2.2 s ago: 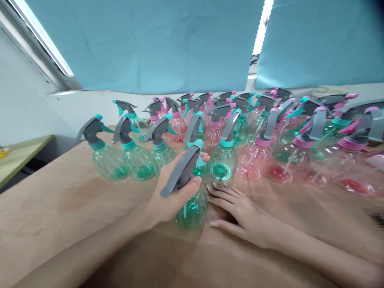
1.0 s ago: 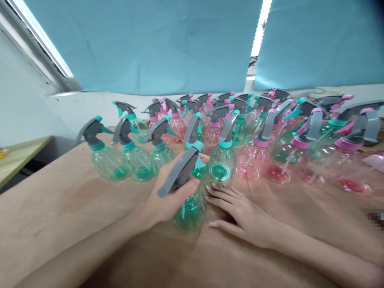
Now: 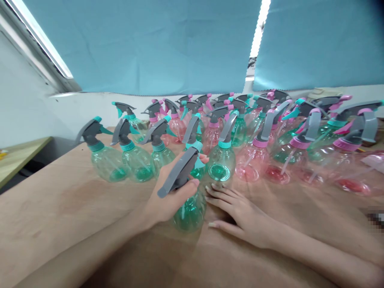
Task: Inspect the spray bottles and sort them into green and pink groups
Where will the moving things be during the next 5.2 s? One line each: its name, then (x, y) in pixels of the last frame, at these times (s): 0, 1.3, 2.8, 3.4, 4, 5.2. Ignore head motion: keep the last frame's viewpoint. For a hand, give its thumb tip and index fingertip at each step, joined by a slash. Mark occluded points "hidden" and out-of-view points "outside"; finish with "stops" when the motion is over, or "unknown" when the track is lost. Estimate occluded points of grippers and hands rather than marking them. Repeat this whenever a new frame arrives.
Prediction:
green spray bottle: (188, 198) (187, 198) hidden (173, 204) (67, 207) (83, 166)
green spray bottle: (105, 158) (105, 158) (105, 158) (105, 158) (105, 158) (107, 167)

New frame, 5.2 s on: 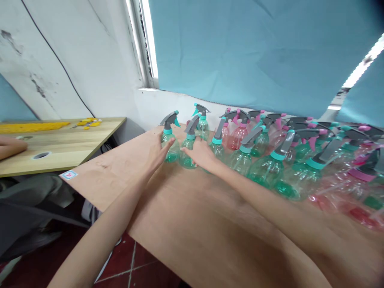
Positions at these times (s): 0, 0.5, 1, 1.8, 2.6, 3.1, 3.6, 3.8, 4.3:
green spray bottle: (189, 148) (189, 160) (258, 216) (337, 212) (336, 210) (338, 211) (355, 220) (358, 223) (359, 221)
left hand: (174, 138)/(166, 130) (163, 141)/(158, 137) (279, 213)/(269, 174) (359, 198)/(369, 181) (349, 197)/(367, 180) (353, 198)/(365, 179) (380, 203)/(377, 187) (381, 207)/(383, 191) (377, 207)/outside
right hand: (182, 148)/(191, 142) (182, 164)/(193, 153) (250, 226)/(255, 207) (321, 248)/(304, 195) (313, 243)/(293, 203) (382, 252)/(362, 226) outside outside unknown

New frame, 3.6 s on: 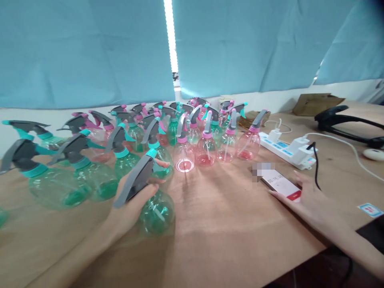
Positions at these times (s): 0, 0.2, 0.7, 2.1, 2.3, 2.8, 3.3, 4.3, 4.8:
green spray bottle: (154, 203) (156, 204) (156, 203) (148, 202) (148, 201) (150, 199) stops
smartphone: (278, 182) (281, 181) hidden (245, 170) stops
left hand: (159, 182)/(167, 165) (162, 184)/(170, 166) (161, 185)/(170, 166) (155, 185)/(161, 180) (155, 186)/(160, 182) (157, 181)/(165, 167) stops

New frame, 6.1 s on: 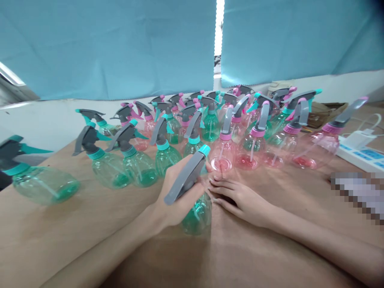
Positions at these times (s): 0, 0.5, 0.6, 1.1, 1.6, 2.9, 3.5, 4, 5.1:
left hand: (205, 183)/(209, 175) (207, 179)/(213, 166) (206, 178)/(214, 164) (206, 177)/(215, 162) (205, 177)/(214, 163) (203, 178)/(215, 163) (202, 182)/(210, 172) (202, 184)/(208, 179) (205, 182)/(215, 164)

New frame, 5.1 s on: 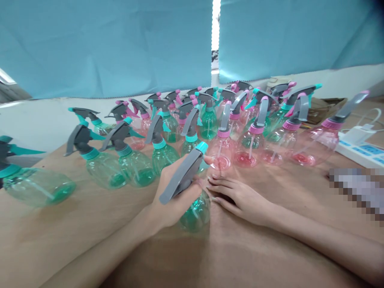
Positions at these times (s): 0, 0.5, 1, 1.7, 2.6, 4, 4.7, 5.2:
green spray bottle: (192, 198) (192, 199) (192, 201) (192, 197) (192, 197) (196, 201) (181, 222) (28, 249)
left hand: (202, 181)/(212, 163) (203, 180)/(209, 168) (200, 183)/(205, 181) (201, 182)/(210, 160) (202, 183)/(214, 161) (207, 180)/(212, 164) (198, 223)/(190, 188) (49, 241)/(61, 212)
right hand: (215, 201)/(205, 190) (215, 201)/(205, 190) (215, 200)/(205, 190) (215, 201)/(205, 190) (215, 200)/(205, 190) (214, 200)/(205, 189) (208, 201)/(203, 197) (100, 203)/(107, 183)

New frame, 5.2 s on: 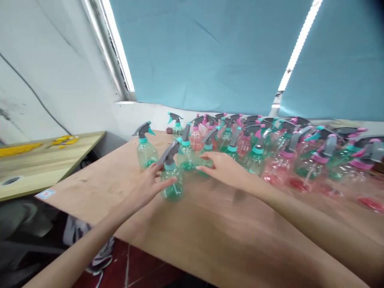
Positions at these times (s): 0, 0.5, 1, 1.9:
green spray bottle: (172, 175) (164, 156) (164, 152) (167, 149)
green spray bottle: (187, 152) (185, 153) (186, 153) (188, 175)
left hand: (176, 177)/(172, 166) (166, 155)/(162, 151) (165, 152)/(162, 146) (181, 167)/(176, 158)
right hand: (200, 167)/(200, 158) (180, 156)/(190, 140) (181, 153)/(189, 142) (184, 180)/(191, 166)

